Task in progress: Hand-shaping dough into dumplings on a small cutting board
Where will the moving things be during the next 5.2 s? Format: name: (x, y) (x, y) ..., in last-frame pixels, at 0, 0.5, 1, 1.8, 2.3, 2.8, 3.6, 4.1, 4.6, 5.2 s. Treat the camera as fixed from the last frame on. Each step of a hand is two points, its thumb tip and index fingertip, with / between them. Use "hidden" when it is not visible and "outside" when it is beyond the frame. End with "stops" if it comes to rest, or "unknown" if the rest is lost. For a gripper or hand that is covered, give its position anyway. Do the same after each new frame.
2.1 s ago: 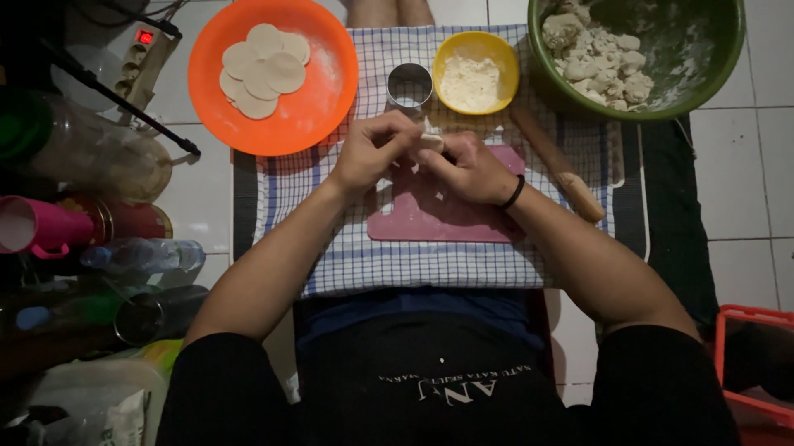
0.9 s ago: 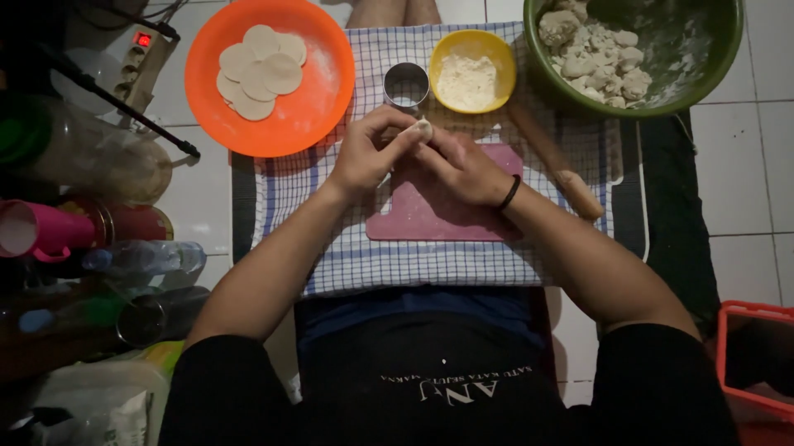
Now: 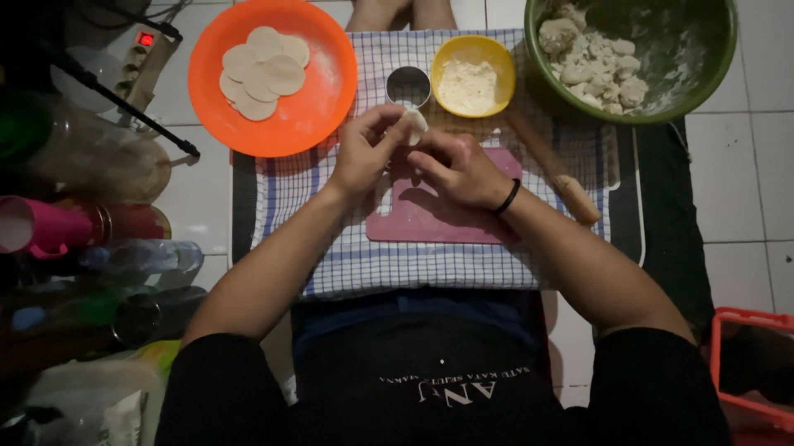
small white dough piece: (416, 124) (415, 128) (419, 131) (421, 134) (420, 137) (418, 139) (428, 144) (424, 148) (423, 152) (423, 144)
left hand: (413, 119)/(420, 116) (412, 123)/(419, 121) (420, 121)/(427, 121) (425, 128)/(429, 133) (422, 130)/(426, 137) (422, 136)/(427, 138) (427, 146)/(435, 139) (423, 140)/(428, 138) (428, 138)/(431, 140) (421, 138)/(435, 127)
right hand: (412, 158)/(415, 162) (408, 154)/(419, 171) (415, 142)/(423, 173) (412, 150)/(425, 176) (413, 154)/(426, 180) (412, 155)/(423, 181) (423, 155)/(441, 180) (422, 159)/(437, 184) (420, 156)/(435, 182) (411, 159)/(427, 182)

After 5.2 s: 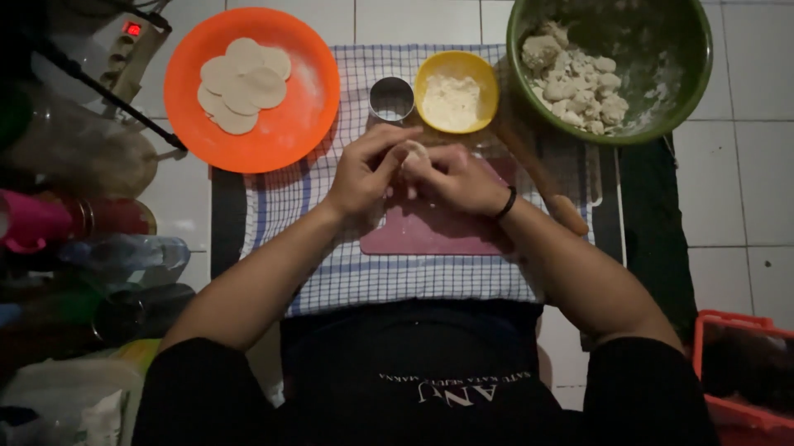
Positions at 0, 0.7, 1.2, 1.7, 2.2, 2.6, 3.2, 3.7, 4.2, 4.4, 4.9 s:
small white dough piece: (416, 154) (423, 155) (416, 158) (419, 151) (406, 147) (411, 157) (414, 179) (408, 180) (408, 176) (406, 176) (410, 152)
left hand: (413, 148)/(428, 137) (411, 156)/(423, 150) (398, 156)/(425, 144) (416, 162)/(421, 148) (405, 141)/(406, 141) (416, 161)/(419, 154) (416, 160)/(405, 188) (415, 149)/(409, 183) (411, 157)/(406, 180) (410, 154)/(404, 178) (395, 137)/(401, 162)
right hand: (403, 168)/(418, 192) (416, 158)/(422, 186) (429, 139)/(424, 175) (413, 153)/(419, 186) (426, 136)/(400, 184) (417, 161)/(431, 200) (422, 156)/(429, 198) (413, 171)/(421, 196) (412, 168)/(420, 190) (411, 166)/(417, 190) (407, 167)/(426, 191)

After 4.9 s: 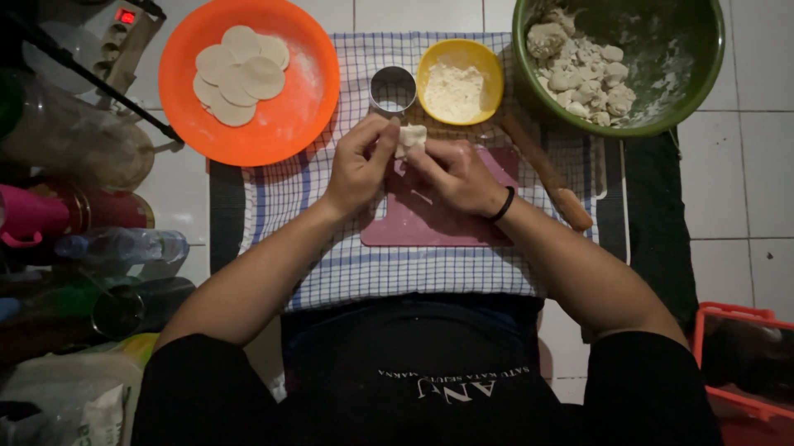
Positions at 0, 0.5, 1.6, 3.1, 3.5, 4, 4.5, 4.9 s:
small white dough piece: (411, 140) (409, 153) (408, 157) (413, 141) (413, 139) (417, 143) (413, 136) (418, 141)
left hand: (396, 125)/(401, 151) (405, 141)/(409, 141) (412, 143)/(415, 138) (406, 137)/(408, 133) (401, 128)/(405, 136) (412, 141)/(415, 135) (406, 134)/(410, 126) (415, 151)/(429, 129)
right hand: (407, 156)/(427, 180) (406, 165)/(423, 188) (413, 149)/(416, 174) (411, 153)/(419, 178) (405, 156)/(419, 178) (410, 158)/(420, 180) (408, 155)/(418, 166) (408, 157)/(427, 177)

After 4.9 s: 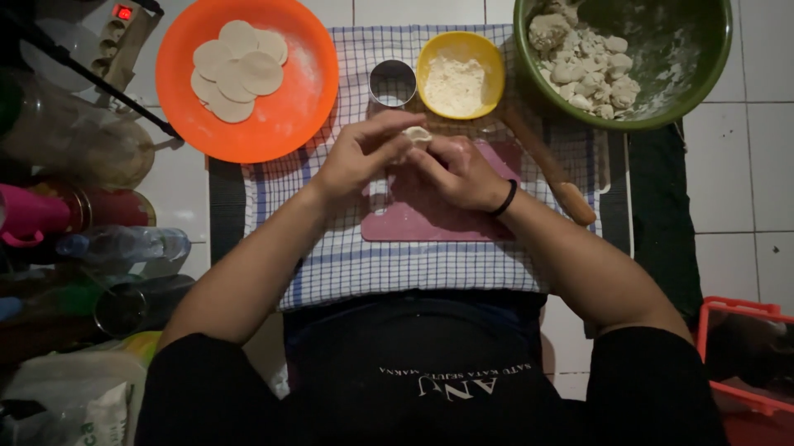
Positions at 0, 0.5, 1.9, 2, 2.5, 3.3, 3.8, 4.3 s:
left hand: (414, 148)/(428, 125) (413, 151)/(420, 143) (402, 124)/(422, 118) (398, 121)/(418, 118) (417, 137)/(418, 123) (417, 144)/(417, 130) (412, 140)/(414, 133) (409, 136)/(417, 127)
right hand: (407, 154)/(426, 174) (407, 163)/(423, 180) (407, 155)/(406, 168) (408, 156)/(410, 171) (411, 149)/(416, 172) (411, 153)/(415, 165) (404, 156)/(409, 168) (406, 157)/(408, 159)

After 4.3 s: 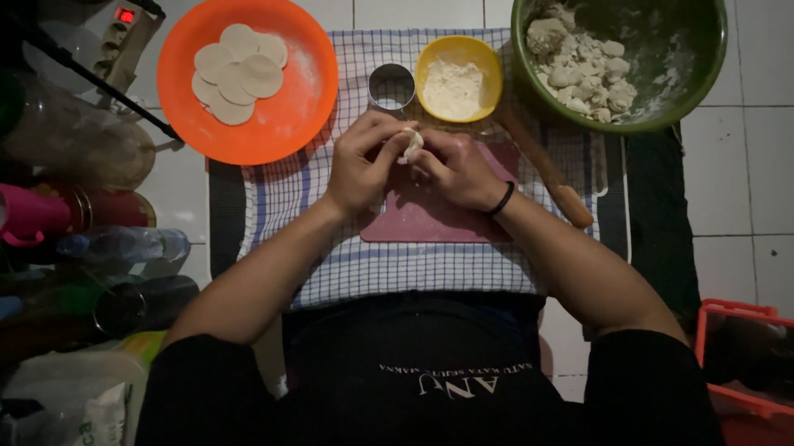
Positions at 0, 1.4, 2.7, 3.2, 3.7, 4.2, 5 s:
small white dough piece: (412, 142) (414, 152) hidden (422, 167) hidden hidden hidden
left hand: (410, 138)/(418, 129) (376, 113)/(406, 104) (378, 115)/(416, 109) stops
right hand: (407, 158)/(409, 161) (407, 158)/(394, 153) (406, 155)/(394, 155) (400, 171)/(386, 157) (404, 164)/(380, 155) (416, 159)/(427, 195) (398, 173)/(379, 166)

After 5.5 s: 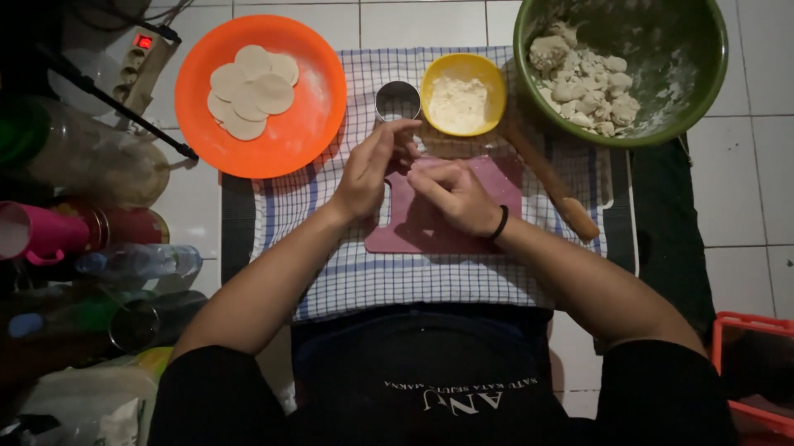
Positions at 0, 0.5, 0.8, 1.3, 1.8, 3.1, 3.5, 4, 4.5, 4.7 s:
right hand: (409, 179)/(415, 204) (405, 185)/(382, 177) (405, 190)/(393, 182) (402, 189)/(385, 181) (408, 183)/(431, 215) (413, 167)/(391, 176) (401, 183)/(387, 167) (410, 186)/(411, 199) (416, 178)/(421, 210) (411, 176)/(380, 169)

